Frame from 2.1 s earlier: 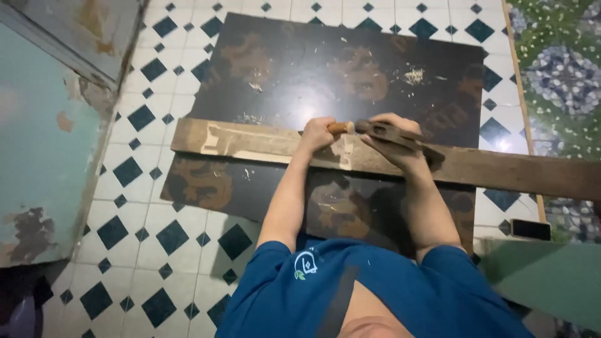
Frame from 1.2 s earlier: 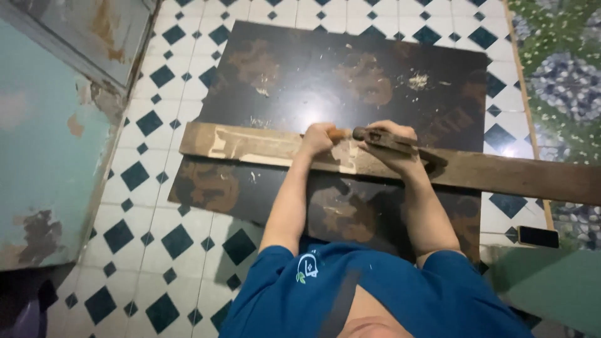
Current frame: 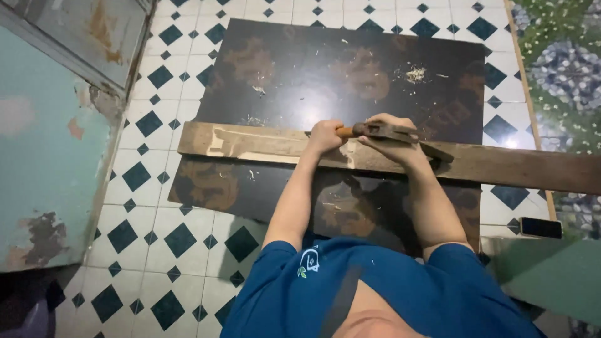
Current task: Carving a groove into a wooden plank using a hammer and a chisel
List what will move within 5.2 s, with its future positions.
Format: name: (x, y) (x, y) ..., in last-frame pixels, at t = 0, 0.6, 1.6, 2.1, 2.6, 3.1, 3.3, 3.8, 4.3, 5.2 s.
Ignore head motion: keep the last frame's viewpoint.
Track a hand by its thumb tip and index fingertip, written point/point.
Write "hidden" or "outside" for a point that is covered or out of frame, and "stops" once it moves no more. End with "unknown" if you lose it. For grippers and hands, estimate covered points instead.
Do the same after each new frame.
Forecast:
wooden-handled chisel: (338, 132) (338, 134) (341, 137) (334, 132) (336, 137) (336, 138) (334, 139) (336, 139) (338, 140) (325, 135)
claw hammer: (397, 136) (404, 139) (406, 137) (407, 139) (398, 147) (395, 146) (400, 146) (403, 148) (401, 144) (411, 142)
right hand: (360, 138)/(366, 124) (370, 139)/(376, 125) (372, 135)/(380, 120) (374, 138)/(379, 124) (363, 144)/(366, 132) (357, 145)/(360, 133) (363, 145)/(368, 130) (367, 148)/(371, 132) (368, 145)/(371, 130) (371, 142)/(375, 129)

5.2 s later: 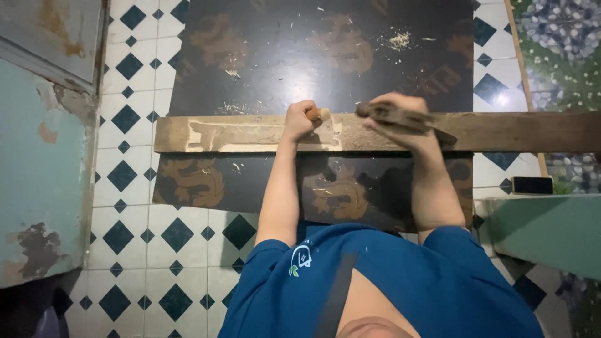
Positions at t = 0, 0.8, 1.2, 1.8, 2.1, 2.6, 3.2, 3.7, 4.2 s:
wooden-handled chisel: (311, 115) (319, 118) (321, 120) (316, 118) (315, 117) (315, 117) (320, 124) (318, 122) (339, 128)
claw hammer: (402, 118) (385, 120) (392, 126) (383, 121) (389, 124) (382, 122) (383, 122) (374, 127) (405, 127)
left hand: (322, 121)/(314, 118) (329, 126)/(323, 121) (326, 128)/(326, 123) (326, 126)/(321, 120) (327, 124)/(318, 120) (326, 124)/(319, 120) (328, 130)/(323, 124) (321, 126)/(319, 123) (342, 130)/(345, 126)
right hand: (359, 121)/(363, 107) (348, 124)/(350, 109) (348, 130)/(351, 113) (344, 126)/(343, 110) (348, 128)/(349, 110) (346, 124)/(344, 111) (350, 127)/(348, 111) (339, 136)/(336, 119) (367, 135)/(369, 119)

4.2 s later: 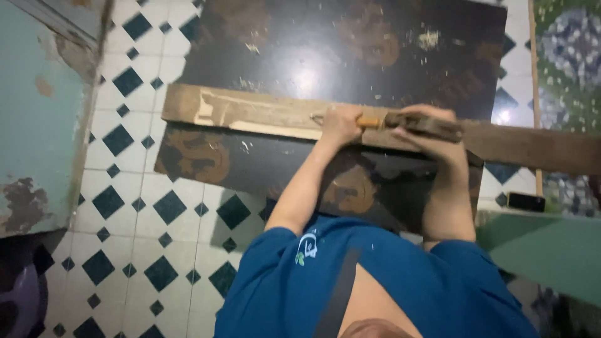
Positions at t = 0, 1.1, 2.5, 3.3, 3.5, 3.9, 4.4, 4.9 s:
wooden-handled chisel: (355, 121) (343, 111) (351, 115) (342, 109) (344, 111) (347, 110) (348, 114) (352, 114)
claw hammer: (431, 128) (430, 121) (433, 127) (422, 112) (420, 115) (427, 114) (437, 112) (441, 121)
left hand: (357, 123)/(361, 119) (354, 111)/(346, 114) (363, 119)/(355, 117) (355, 113)/(346, 113) (358, 116)/(349, 115) (357, 116)/(351, 113) (357, 119)/(353, 115) (362, 121)/(355, 116)
right hand: (390, 131)/(395, 115) (390, 123)/(397, 108) (394, 126)/(402, 111) (384, 112)/(389, 95) (380, 120)/(386, 100) (390, 118)/(398, 98) (399, 110)/(409, 92) (401, 115)/(416, 101)

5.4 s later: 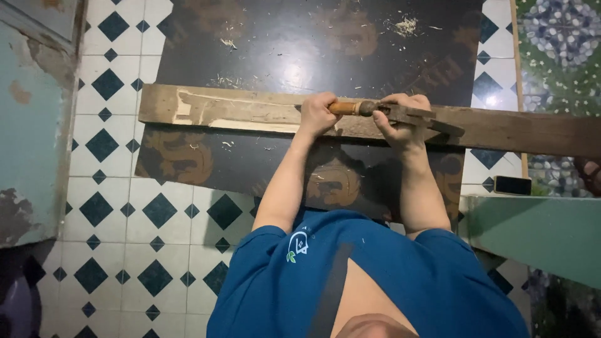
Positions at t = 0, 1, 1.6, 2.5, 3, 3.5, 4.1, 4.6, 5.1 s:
wooden-handled chisel: (332, 108) (337, 106) (340, 99) (338, 96) (342, 94) (345, 96) (342, 98) (344, 96) (346, 102)
claw hammer: (408, 115) (415, 114) (409, 117) (423, 101) (422, 110) (421, 120) (432, 109) (400, 106) (435, 87)
left hand: (341, 111)/(334, 109) (346, 107)/(338, 109) (349, 104)/(346, 97) (356, 101)/(348, 90) (358, 98)/(354, 86) (365, 103)/(357, 90) (359, 105)/(351, 94) (360, 103)/(353, 94) (364, 110)/(354, 100)
right hand: (369, 111)/(379, 101) (381, 113)/(389, 98) (375, 116)/(382, 107) (395, 97)/(402, 87) (395, 109)/(401, 97) (391, 123)/(400, 105) (410, 108)/(415, 91) (371, 107)/(377, 92) (408, 84)/(415, 72)

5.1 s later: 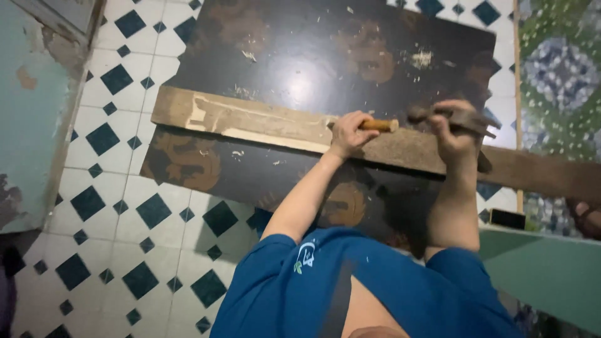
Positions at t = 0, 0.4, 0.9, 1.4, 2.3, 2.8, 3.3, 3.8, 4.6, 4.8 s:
wooden-handled chisel: (364, 124) (364, 123) (365, 124) (361, 125) (357, 126) (358, 123) (315, 99) (325, 100) (300, 110) (305, 106)
claw hammer: (458, 121) (453, 124) (441, 136) (436, 141) (438, 152) (422, 135) (421, 131) (396, 84) (407, 117) (414, 125)
left hand: (382, 134)/(372, 123) (383, 131)/(372, 120) (385, 135)/(374, 123) (378, 136)/(368, 121) (372, 139)/(365, 126) (372, 133)/(366, 119) (312, 102)/(324, 96) (322, 101)/(334, 103) (280, 110)/(306, 112) (285, 106)/(312, 106)
right hand: (433, 116)/(439, 105) (428, 120)/(433, 110) (413, 136)/(419, 123) (405, 140)/(416, 127) (407, 149)/(418, 131) (397, 134)/(409, 122) (386, 133)/(397, 119) (344, 92)/(350, 74) (357, 116)/(363, 127) (379, 123)/(388, 126)

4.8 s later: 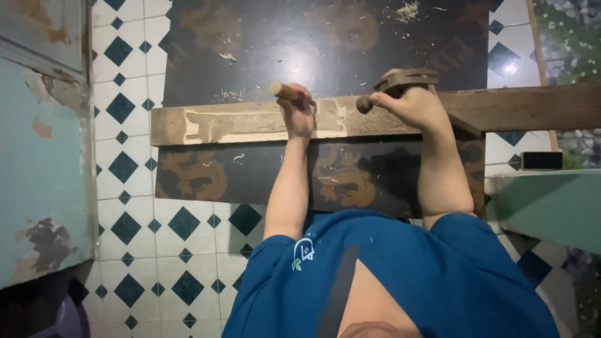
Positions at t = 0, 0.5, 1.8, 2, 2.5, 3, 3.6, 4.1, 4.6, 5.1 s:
wooden-handled chisel: (293, 96) (292, 101) (287, 119) (286, 108) (302, 105) (318, 107) (321, 109) (326, 115) (345, 129) (334, 145)
claw hammer: (408, 88) (401, 90) (397, 85) (404, 105) (404, 118) (411, 134) (410, 138) (398, 116) (434, 134) (400, 168)
left hand: (272, 101)/(301, 93) (273, 107)/(299, 97) (265, 126)/(281, 121) (267, 116)/(292, 101) (291, 112)/(310, 101) (334, 108)/(331, 98) (337, 110)/(332, 100) (342, 119)/(341, 106) (356, 134)/(354, 124) (347, 165)/(341, 140)
right hand: (370, 96)/(382, 96) (355, 100)/(368, 89) (334, 101)/(341, 96) (359, 115)/(378, 112) (369, 128)/(395, 133) (376, 142)/(385, 127) (373, 151)/(377, 128) (351, 121)/(356, 103) (401, 140)/(407, 122) (366, 176)/(369, 154)

